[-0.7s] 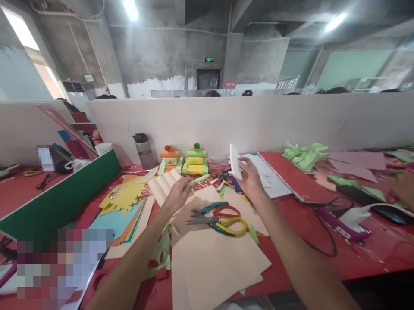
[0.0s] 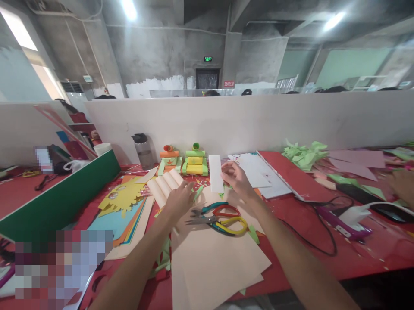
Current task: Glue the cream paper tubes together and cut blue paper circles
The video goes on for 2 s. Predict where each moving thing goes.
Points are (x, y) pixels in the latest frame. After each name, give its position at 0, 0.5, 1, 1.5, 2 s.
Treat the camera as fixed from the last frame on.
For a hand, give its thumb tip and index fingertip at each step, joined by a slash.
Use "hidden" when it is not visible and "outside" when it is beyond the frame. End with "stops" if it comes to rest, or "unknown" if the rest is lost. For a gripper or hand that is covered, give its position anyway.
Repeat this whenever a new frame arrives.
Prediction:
white paper strip: (216, 174) (205, 203) (185, 171) (178, 165) (173, 164)
yellow and red scissors: (219, 221) (219, 221) (220, 222) (221, 207) (209, 193)
left hand: (194, 192)/(196, 187) (204, 197)/(205, 199) (186, 176)/(180, 178) (182, 173)/(176, 175) (181, 171)/(175, 173)
right hand: (220, 173)/(224, 169) (206, 195)/(205, 195) (231, 222)/(216, 209) (228, 215)/(214, 205) (203, 200)/(200, 191)

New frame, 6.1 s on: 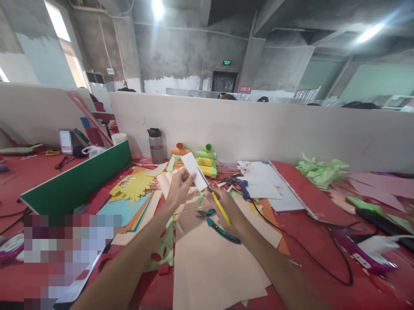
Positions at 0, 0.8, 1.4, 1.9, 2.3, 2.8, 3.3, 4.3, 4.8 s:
white paper strip: (195, 171) (198, 173) (201, 175) (202, 177) (203, 177) (201, 182) (202, 185) (204, 187) (205, 188)
left hand: (198, 173)/(194, 177) (203, 176)/(198, 179) (205, 176)/(201, 180) (208, 179)/(201, 182) (208, 179)/(203, 182) (199, 174)/(194, 181) (202, 175)/(193, 183) (207, 179)/(198, 185) (209, 180)/(202, 184)

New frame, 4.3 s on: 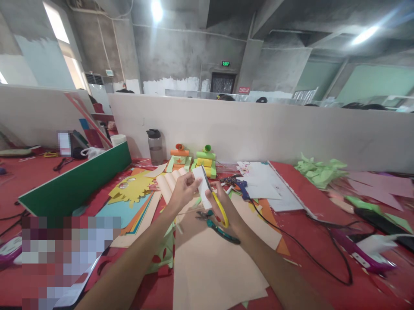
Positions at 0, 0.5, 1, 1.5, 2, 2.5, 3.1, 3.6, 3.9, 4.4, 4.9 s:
white paper strip: (203, 188) (205, 189) (207, 192) (215, 200) (196, 183) (205, 180) (211, 181) (214, 182) (213, 192) (202, 182) (199, 183)
yellow and red scissors: (215, 198) (216, 197) (217, 196) (227, 188) (237, 209) (242, 216) stops
left hand: (207, 180)/(198, 186) (208, 181)/(201, 185) (210, 183)/(202, 188) (219, 189)/(214, 193) (191, 174)/(185, 169) (197, 177)/(192, 176) (204, 184)/(198, 180) (205, 189)/(206, 182) (214, 197)/(217, 195) (208, 186)/(204, 189) (202, 181)/(195, 168)
right hand: (204, 189)/(207, 187) (206, 189)/(207, 187) (205, 188)/(202, 187) (217, 178)/(215, 188) (233, 213)/(233, 209) (224, 188)/(221, 182) (222, 182)/(223, 183) (223, 182)/(223, 182) (220, 187)/(221, 186) (208, 193)/(213, 195) (235, 182)/(238, 179)

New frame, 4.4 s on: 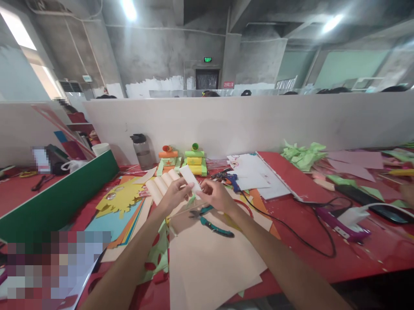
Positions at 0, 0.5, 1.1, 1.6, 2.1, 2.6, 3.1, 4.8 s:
white paper strip: (191, 182) (188, 183) (183, 182) (181, 186) (183, 186) (186, 189) stops
blue hot glue gun: (228, 177) (228, 177) (228, 178) (228, 159) (221, 170) (218, 173) (218, 175) (215, 181)
left hand: (196, 185)/(193, 188) (190, 181)/(183, 169) (185, 176)/(181, 171) (184, 180)/(182, 179) (184, 175)/(183, 183) (188, 178)/(187, 187) stops
right hand: (198, 192)/(203, 193) (225, 177)/(227, 174) (232, 182)/(235, 177) (232, 168)/(236, 163) (217, 176)/(222, 183) (214, 175)/(218, 185) (216, 176)/(220, 186) (212, 181)/(218, 186)

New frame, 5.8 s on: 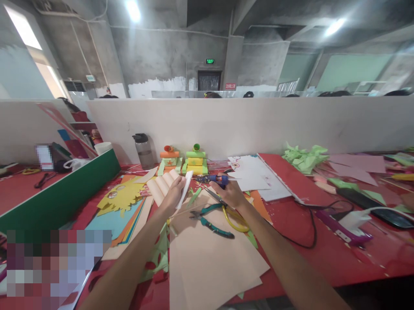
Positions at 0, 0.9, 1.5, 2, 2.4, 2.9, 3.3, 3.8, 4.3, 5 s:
white paper strip: (185, 189) (184, 188) (183, 187) (183, 187) (182, 186) (181, 186) (181, 187) (182, 183) (188, 175) (201, 178)
blue hot glue gun: (216, 180) (213, 185) (211, 188) (210, 190) (208, 193) (207, 195) (207, 194) (220, 175) (228, 169) (231, 168)
left hand: (188, 178)/(185, 185) (187, 177)/(184, 183) (186, 177)/(183, 183) (186, 176)/(183, 182) (185, 176)/(181, 182) (185, 175)/(181, 182) (184, 175)/(181, 182) (181, 173)/(178, 179) (186, 174)/(181, 173) (201, 191)/(194, 181)
right hand: (211, 182)/(217, 186) (209, 188)/(215, 190) (208, 192)/(215, 193) (206, 194)/(214, 195) (205, 197)/(213, 199) (204, 199)/(212, 201) (203, 199)/(214, 202) (218, 178)/(214, 186) (212, 177)/(215, 175) (214, 176)/(219, 174)

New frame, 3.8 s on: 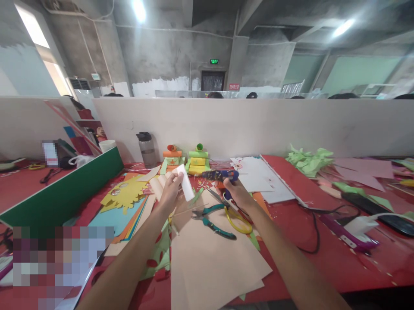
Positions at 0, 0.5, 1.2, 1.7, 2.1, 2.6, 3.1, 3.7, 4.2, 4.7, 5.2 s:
white paper strip: (185, 183) (191, 175) (205, 178) (200, 192) (199, 200) (192, 192) stops
blue hot glue gun: (223, 176) (232, 170) (235, 169) (226, 173) (218, 178) (236, 164) (231, 170) (225, 173) stops
left hand: (185, 172)/(181, 179) (189, 173)/(184, 172) (204, 191)/(197, 181) (200, 190)/(201, 183) (203, 199)/(202, 195) (197, 189)/(194, 186) (194, 185)/(189, 183) (197, 190)/(195, 185) stops
right hand: (222, 178)/(218, 187) (215, 178)/(218, 176) (217, 176)/(222, 175) (213, 183)/(216, 181) (208, 189)/(210, 185) (228, 167)/(226, 171) (230, 168)/(226, 178) (224, 172)/(225, 185) (221, 175)/(226, 188) (222, 175)/(228, 189) (222, 176)/(225, 187)

